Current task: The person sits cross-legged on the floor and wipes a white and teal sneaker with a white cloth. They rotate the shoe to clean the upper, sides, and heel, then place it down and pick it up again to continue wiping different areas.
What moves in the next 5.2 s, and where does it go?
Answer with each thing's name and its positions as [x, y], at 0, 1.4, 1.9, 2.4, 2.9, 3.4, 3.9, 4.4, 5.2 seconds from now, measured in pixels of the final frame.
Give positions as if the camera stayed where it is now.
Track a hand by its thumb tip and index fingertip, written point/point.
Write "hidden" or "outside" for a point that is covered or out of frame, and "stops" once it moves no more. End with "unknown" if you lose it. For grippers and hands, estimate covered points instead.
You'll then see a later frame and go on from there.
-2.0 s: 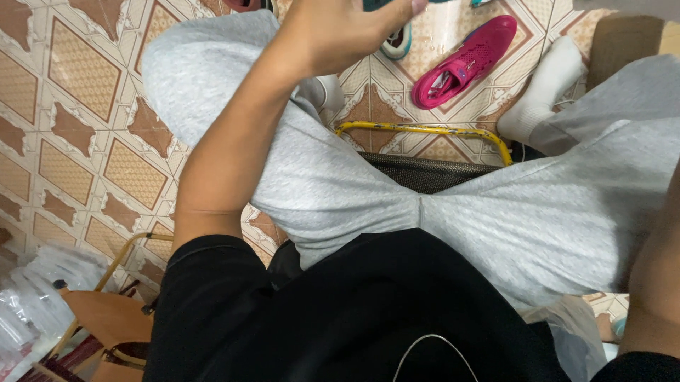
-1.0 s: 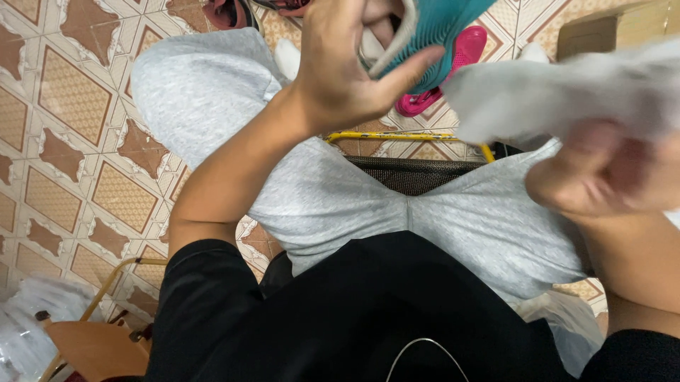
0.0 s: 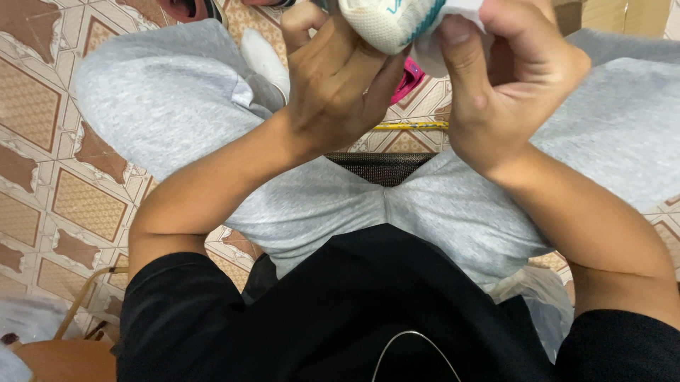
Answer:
white and teal sneaker: [391, 21] [398, 12] [377, 8] outside outside outside outside outside [365, 5]
white cloth: [446, 32] hidden [418, 25] [407, 26] [426, 27] [408, 26] [424, 9] [410, 32] [402, 35]
left hand: [398, 38]/[391, 60] [383, 32]/[388, 61] [383, 23]/[389, 27] [375, 17]/[383, 29] [367, 26]/[391, 24] [374, 21]/[373, 37] [379, 20]/[380, 29] [376, 19]/[379, 23] [379, 26]/[368, 18]

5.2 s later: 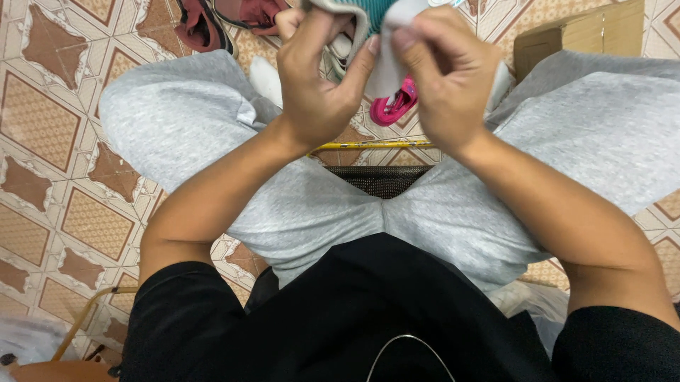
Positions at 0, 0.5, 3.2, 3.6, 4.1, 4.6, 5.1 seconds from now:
white and teal sneaker: [359, 21] [406, 57] [391, 114] [376, 101] [372, 93] [368, 84] [349, 70]
white cloth: [393, 48] [530, 82] [381, 62] [352, 59] [385, 98] [396, 78] [387, 54]
left hand: [372, 39]/[362, 33] [361, 37]/[340, 22] [367, 62]/[358, 56] [352, 56]/[328, 60] unknown
right hand: [400, 31]/[396, 28] [582, 32]/[588, 39] unknown

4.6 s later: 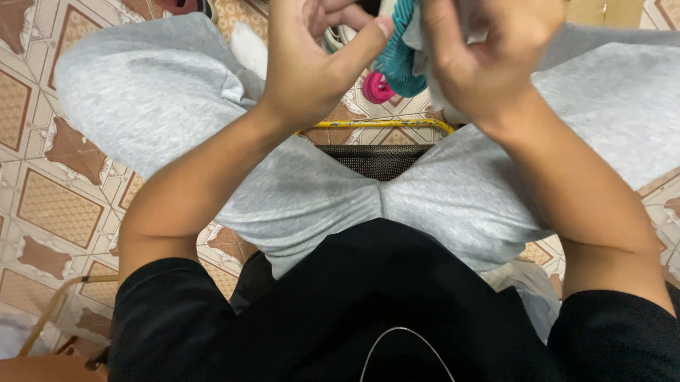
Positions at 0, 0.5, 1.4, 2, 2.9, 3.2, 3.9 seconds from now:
white and teal sneaker: [399, 48] [378, 30] [390, 11] [383, 19] [378, 25] [373, 13] [395, 4]
white cloth: [423, 45] [418, 14] outside [399, 9] [416, 26] [401, 19] hidden
left hand: [388, 18]/outside [359, 8]/outside [378, 13]/outside [374, 25]/outside outside outside [421, 56]/[412, 25]
right hand: outside/[472, 41] [406, 34]/outside [408, 39]/[403, 8] [409, 26]/[395, 9] [413, 34]/[413, 17] [398, 33]/[398, 6] unknown

